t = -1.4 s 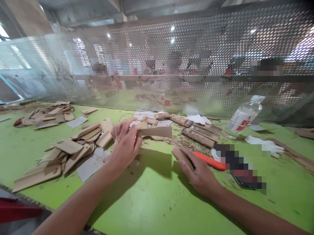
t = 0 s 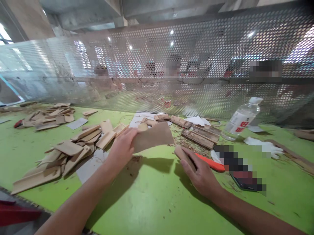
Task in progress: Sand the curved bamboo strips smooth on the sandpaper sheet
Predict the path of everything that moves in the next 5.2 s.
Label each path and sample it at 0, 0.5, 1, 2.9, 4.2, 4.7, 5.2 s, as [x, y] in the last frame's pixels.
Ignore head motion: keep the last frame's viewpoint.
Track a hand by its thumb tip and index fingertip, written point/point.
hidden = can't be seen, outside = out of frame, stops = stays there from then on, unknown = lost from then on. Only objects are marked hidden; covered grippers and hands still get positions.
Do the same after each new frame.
gray sandpaper sheet: [151, 137] [152, 148] [150, 152] [153, 182] [154, 181] [155, 172] [154, 175]
short curved bamboo strip: [185, 157] [184, 158] hidden [179, 166] [174, 183] [179, 166] [174, 173]
left hand: [135, 136]/[141, 136] [134, 148]/[146, 143] [145, 144]/[145, 143] [157, 202]/[161, 158] [159, 203]/[160, 158] [161, 193]/[163, 160] [154, 208]/[162, 162]

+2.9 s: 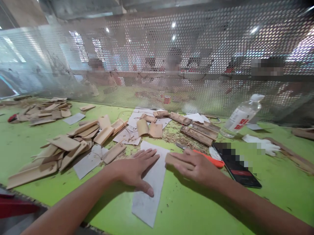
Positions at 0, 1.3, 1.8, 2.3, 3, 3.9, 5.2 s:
gray sandpaper sheet: [152, 178] [152, 177] [153, 168] [152, 171] stops
short curved bamboo strip: [178, 162] [172, 178] [177, 162] [172, 169] [166, 188] [166, 184] [169, 173]
left hand: [155, 198]/[159, 155] [157, 198]/[158, 154] [159, 189]/[162, 156] [152, 203]/[161, 158] [154, 204]/[160, 157] [152, 206]/[160, 156] unknown
right hand: [175, 164]/[171, 153] [170, 185]/[163, 170] [174, 167]/[171, 151] [169, 180]/[163, 166] [168, 190]/[158, 175] [166, 186]/[158, 172] [167, 178]/[161, 166]

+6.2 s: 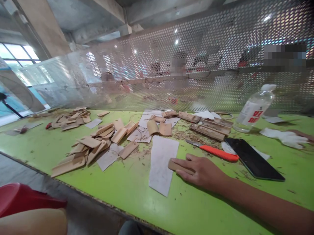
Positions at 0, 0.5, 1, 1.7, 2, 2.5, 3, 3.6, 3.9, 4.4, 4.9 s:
short curved bamboo strip: [181, 166] [181, 167] [180, 167] [181, 163] [180, 163] [177, 176] [181, 164] [178, 178] [178, 181] [177, 180] [187, 155]
right hand: [179, 170]/[172, 161] [179, 171]/[172, 161] [179, 172]/[172, 160] [178, 173]/[171, 162] [178, 174]/[170, 163] [177, 175]/[168, 163] [181, 169]/[174, 153] [180, 177]/[171, 161] [180, 180]/[171, 163] [178, 180]/[171, 162] [184, 147]/[177, 159]

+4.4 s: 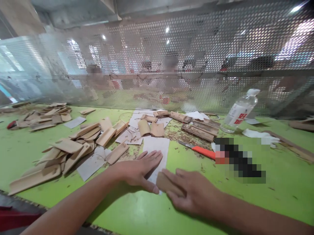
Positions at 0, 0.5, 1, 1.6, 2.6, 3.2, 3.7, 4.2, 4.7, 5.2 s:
gray sandpaper sheet: [155, 163] [155, 163] [155, 163] [155, 163] [155, 163] [155, 163] [151, 173] [150, 175] [149, 180] [150, 179]
short curved bamboo strip: [170, 185] [182, 159] [181, 172] [176, 176] [180, 151] [179, 151] [181, 151] [180, 151] [182, 151] [183, 150]
right hand: [172, 185]/[164, 165] [179, 151]/[171, 163] [180, 159]/[179, 187] [180, 162]/[167, 186] [175, 154]/[176, 147] [177, 153]/[173, 143] [178, 152]/[174, 143] [178, 151]/[174, 142] [180, 150]/[175, 141] [181, 150]/[175, 141]

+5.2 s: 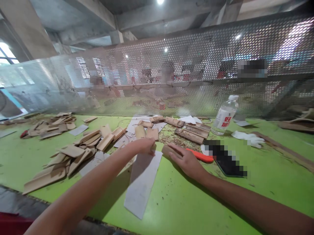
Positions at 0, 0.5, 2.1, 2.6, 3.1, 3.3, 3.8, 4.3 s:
gray sandpaper sheet: [144, 180] [154, 176] [135, 185] [133, 183] [142, 181] [144, 179] [157, 197] [155, 196]
short curved bamboo strip: [172, 153] [172, 152] [172, 153] [172, 154] [172, 154] [172, 152] [164, 170] [164, 169]
left hand: [154, 153]/[153, 148] [153, 149]/[152, 144] [152, 150]/[152, 147] [154, 152]/[154, 148] [142, 163]/[142, 160] [150, 205]/[152, 180] [156, 211]/[158, 186] [150, 196]/[157, 156]
right hand: [170, 153]/[166, 144] [170, 152]/[166, 144] [170, 153]/[167, 145] [169, 153]/[166, 145] [169, 152]/[166, 145] [170, 152]/[167, 144] [162, 173]/[154, 164] [161, 174]/[153, 166]

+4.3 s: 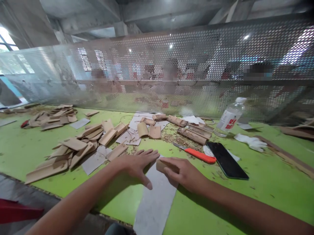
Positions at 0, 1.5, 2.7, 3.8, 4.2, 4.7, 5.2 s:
short curved bamboo strip: [167, 167] [159, 164] [161, 160] [163, 158] [158, 177] [166, 161] [165, 167]
left hand: [152, 192]/[160, 154] [153, 191]/[156, 146] [152, 192]/[154, 147] [154, 193]/[154, 147] [154, 193]/[156, 148] [156, 187]/[156, 144] [155, 194]/[157, 146]
right hand: [164, 171]/[156, 164] [156, 169]/[150, 161] [158, 166]/[152, 158] [158, 167]/[153, 160] [157, 173]/[151, 167] [164, 163]/[159, 154] [164, 166]/[158, 158]

